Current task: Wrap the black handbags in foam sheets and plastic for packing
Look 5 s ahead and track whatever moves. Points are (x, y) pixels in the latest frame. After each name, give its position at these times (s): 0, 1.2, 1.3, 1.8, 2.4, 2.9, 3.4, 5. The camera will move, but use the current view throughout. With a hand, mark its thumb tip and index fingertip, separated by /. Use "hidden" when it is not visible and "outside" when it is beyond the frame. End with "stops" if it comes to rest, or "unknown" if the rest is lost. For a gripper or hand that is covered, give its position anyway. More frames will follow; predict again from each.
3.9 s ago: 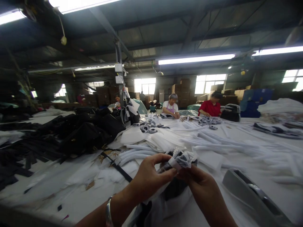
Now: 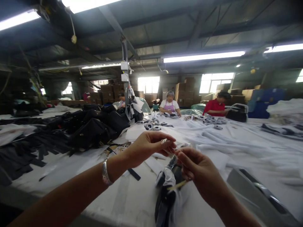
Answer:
black handbag wrapped in white foam: (170, 192) (174, 184) (174, 185) stops
brown hang tag with string: (177, 187) (196, 216) (205, 221) (194, 189) (179, 173) (188, 189) (190, 202) (153, 194)
left hand: (173, 143)/(176, 143) (167, 176)/(165, 179) (163, 172)/(162, 177) (168, 172)/(170, 167) (182, 182)/(183, 170) (178, 177)/(174, 159) (178, 180)/(175, 159) (153, 211)/(142, 193)
right hand: (178, 154)/(175, 153) (176, 180)/(171, 179) (177, 192)/(173, 177) (189, 189)/(181, 182) (179, 177)/(177, 147) (178, 170)/(175, 159) (179, 176)/(172, 168) (196, 186)/(193, 181)

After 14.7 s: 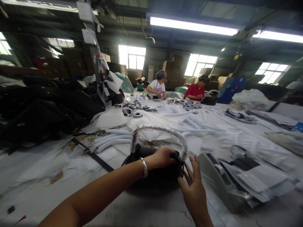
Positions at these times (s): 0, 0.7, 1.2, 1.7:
left hand: (177, 163)/(176, 161) (176, 160)/(172, 163) (175, 162)/(175, 160) (173, 169)/(171, 170)
right hand: (180, 175)/(195, 157) (183, 178)/(190, 157) (183, 178)/(187, 157) (184, 182)/(185, 159)

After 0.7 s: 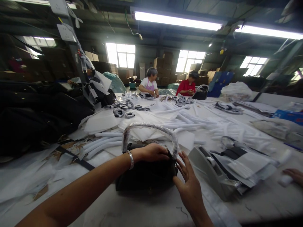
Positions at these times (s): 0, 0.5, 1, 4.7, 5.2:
black handbag with gold clasp and plastic-covered handle: (146, 170) (147, 170) (148, 173) (152, 179) (151, 180)
left hand: (168, 158)/(164, 161) (168, 160)/(168, 158) (166, 167)/(165, 169) (164, 160)/(167, 164) (160, 171)/(162, 165)
right hand: (176, 175)/(182, 153) (176, 176)/(179, 154) (177, 180)/(177, 157) (184, 179)/(182, 157) (181, 174)/(180, 155)

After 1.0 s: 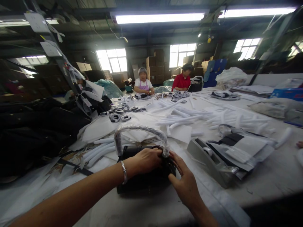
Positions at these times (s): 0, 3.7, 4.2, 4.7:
black handbag with gold clasp and plastic-covered handle: (144, 172) (148, 177) (147, 178) (148, 174)
left hand: (162, 164)/(161, 165) (160, 157)/(163, 160) (158, 168)/(159, 162) (157, 167)/(164, 160)
right hand: (173, 174)/(170, 152) (179, 173)/(176, 151) (176, 169)/(173, 150) (172, 166)/(174, 149)

